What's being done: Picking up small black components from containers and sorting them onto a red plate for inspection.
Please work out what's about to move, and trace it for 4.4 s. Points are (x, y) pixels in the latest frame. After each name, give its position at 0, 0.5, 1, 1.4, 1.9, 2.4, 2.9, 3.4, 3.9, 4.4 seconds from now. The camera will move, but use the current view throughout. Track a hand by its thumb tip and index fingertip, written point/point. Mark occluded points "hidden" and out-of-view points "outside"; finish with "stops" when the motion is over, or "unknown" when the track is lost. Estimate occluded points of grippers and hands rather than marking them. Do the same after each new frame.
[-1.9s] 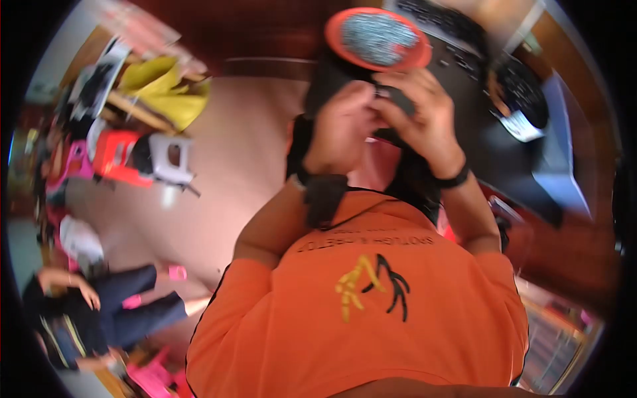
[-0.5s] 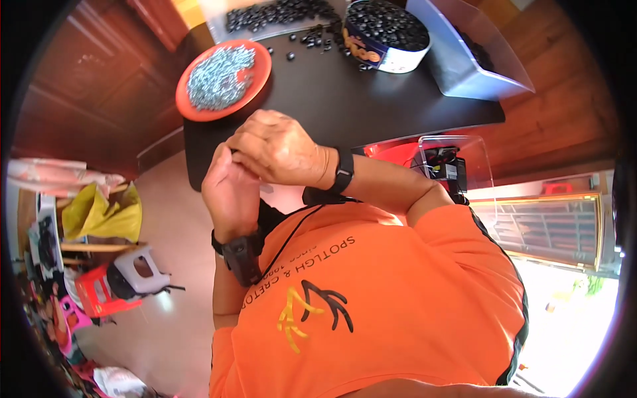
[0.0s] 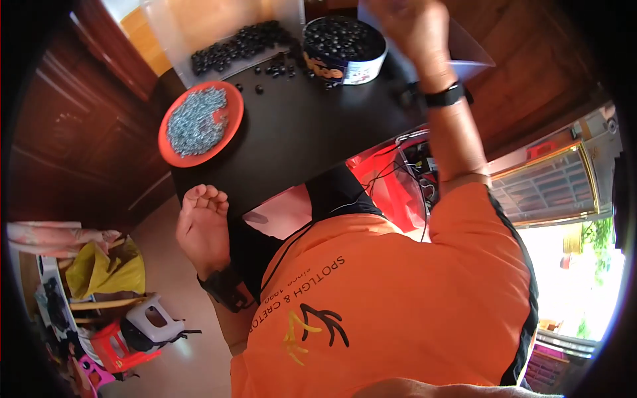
small black plastic socket: hidden hidden hidden hidden (225, 100) (231, 171) (231, 175) (225, 176) (226, 182) (223, 182)
left hand: (187, 200)/(200, 192) (190, 190)/(203, 181) (190, 190)/(206, 180) (188, 191)/(204, 182) (197, 182)/(214, 169) (220, 174)/(235, 170) (221, 179)/(235, 162) (218, 179)/(227, 174) (220, 184)/(233, 176) (219, 187)/(229, 181)
right hand: outside (267, 20)/(264, 11) (245, 50)/(243, 51) (242, 73)/(236, 70) (230, 110)/(221, 100) (242, 181)/(229, 169) (243, 181)/(227, 173) (237, 180)/(222, 172) (236, 183)/(221, 179) (222, 113)/(218, 110)

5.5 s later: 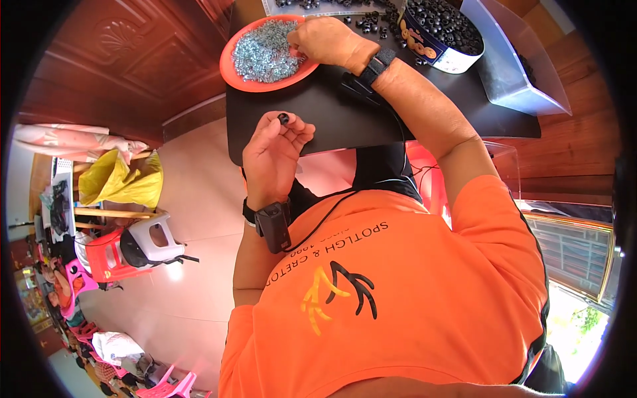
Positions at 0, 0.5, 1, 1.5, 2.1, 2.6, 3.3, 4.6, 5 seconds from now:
small black plastic socket: hidden (284, 120) (282, 109) (250, 86) (261, 100) (261, 89) (298, 86) (302, 91) (306, 93)
right hand: (300, 50)/(300, 47) (299, 60)/(297, 54) (291, 43)/(287, 41) (299, 48)/(294, 45) (300, 48)/(299, 44) (272, 60)/(263, 62) (310, 100)/(293, 81) unknown

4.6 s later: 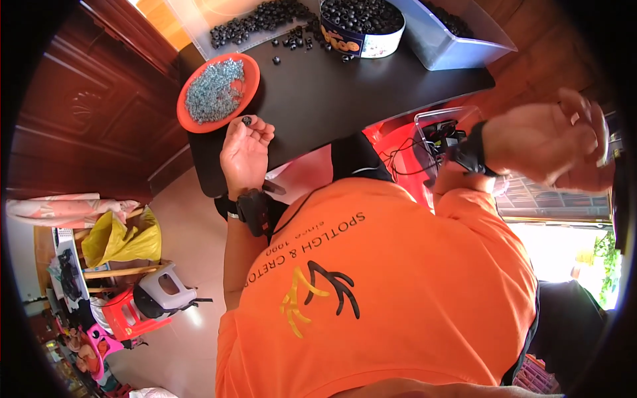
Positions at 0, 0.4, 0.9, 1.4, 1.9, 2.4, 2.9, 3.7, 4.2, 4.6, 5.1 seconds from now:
small black plastic socket: (247, 120) (252, 121) (250, 123) (249, 125) (258, 111) (267, 79) (263, 81) hidden hidden (268, 96) (265, 93)
small black plastic cap: hidden hidden hidden hidden (268, 31) (276, 61) (273, 64) (268, 78) (264, 82) (265, 90) (262, 89)

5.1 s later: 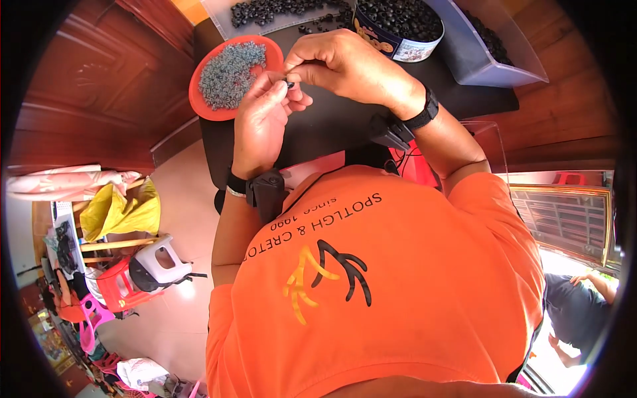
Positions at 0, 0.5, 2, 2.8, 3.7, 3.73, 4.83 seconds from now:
small black plastic socket: hidden hidden hidden hidden (262, 97) (263, 99) (257, 110)
left hand: (278, 83)/(294, 82) (265, 81)/(279, 75) (270, 90)/(290, 87) (231, 129)/(247, 123) (241, 109)/(261, 98) (242, 107)/(262, 95) (247, 112)/(262, 100)
right hand: (296, 76)/(291, 70) (290, 95)/(275, 71) (321, 67)/(317, 51) (315, 14)/(309, 13) (270, 105)/(248, 88) (271, 108)/(249, 91) (267, 116)/(252, 104)

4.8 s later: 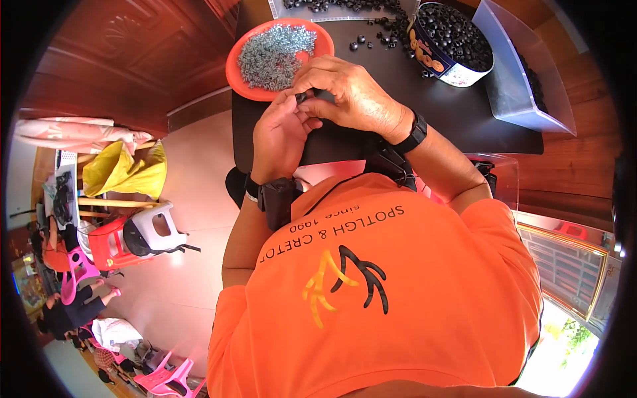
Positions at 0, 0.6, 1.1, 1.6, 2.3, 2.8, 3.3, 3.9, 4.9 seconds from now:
small black plastic socket: (301, 98) (302, 100) (301, 102) (300, 106) (289, 110) (291, 111) (290, 107) (291, 113) (293, 114)
left hand: (289, 97)/(306, 89) (289, 100)/(304, 91) (287, 103)/(301, 92) (290, 109)/(307, 94) (281, 113)/(295, 109) (280, 112)/(293, 110) (282, 109)/(294, 108) (282, 113)/(294, 113) (284, 115)/(296, 116)
right hand: (310, 106)/(298, 91) (311, 108)/(297, 93) (308, 113)/(296, 98) (308, 118)/(296, 107) (353, 53)/(349, 45) (368, 44)/(367, 42) (328, 66)/(316, 64) (317, 74)/(311, 78) (321, 58)/(318, 56)

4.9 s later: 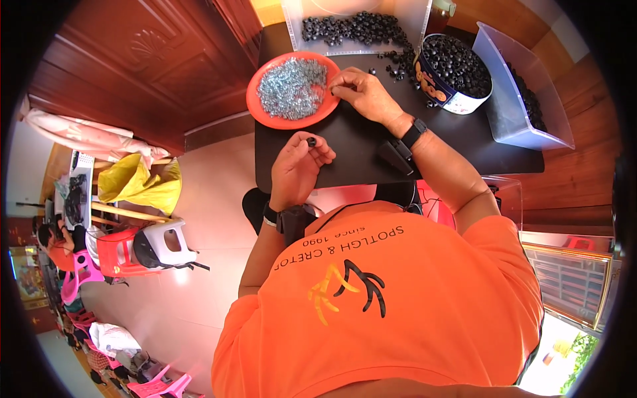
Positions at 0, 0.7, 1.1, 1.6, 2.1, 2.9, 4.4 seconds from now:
small black plastic socket: (312, 142) (313, 142) (313, 142) (312, 143) (312, 142) (321, 139) (325, 137)
right hand: (336, 92)/(334, 90) (340, 94)/(337, 93) (340, 96)/(338, 94) (340, 96)/(338, 94) (341, 96)/(339, 95) (348, 92)/(345, 92) (349, 89)/(346, 89)

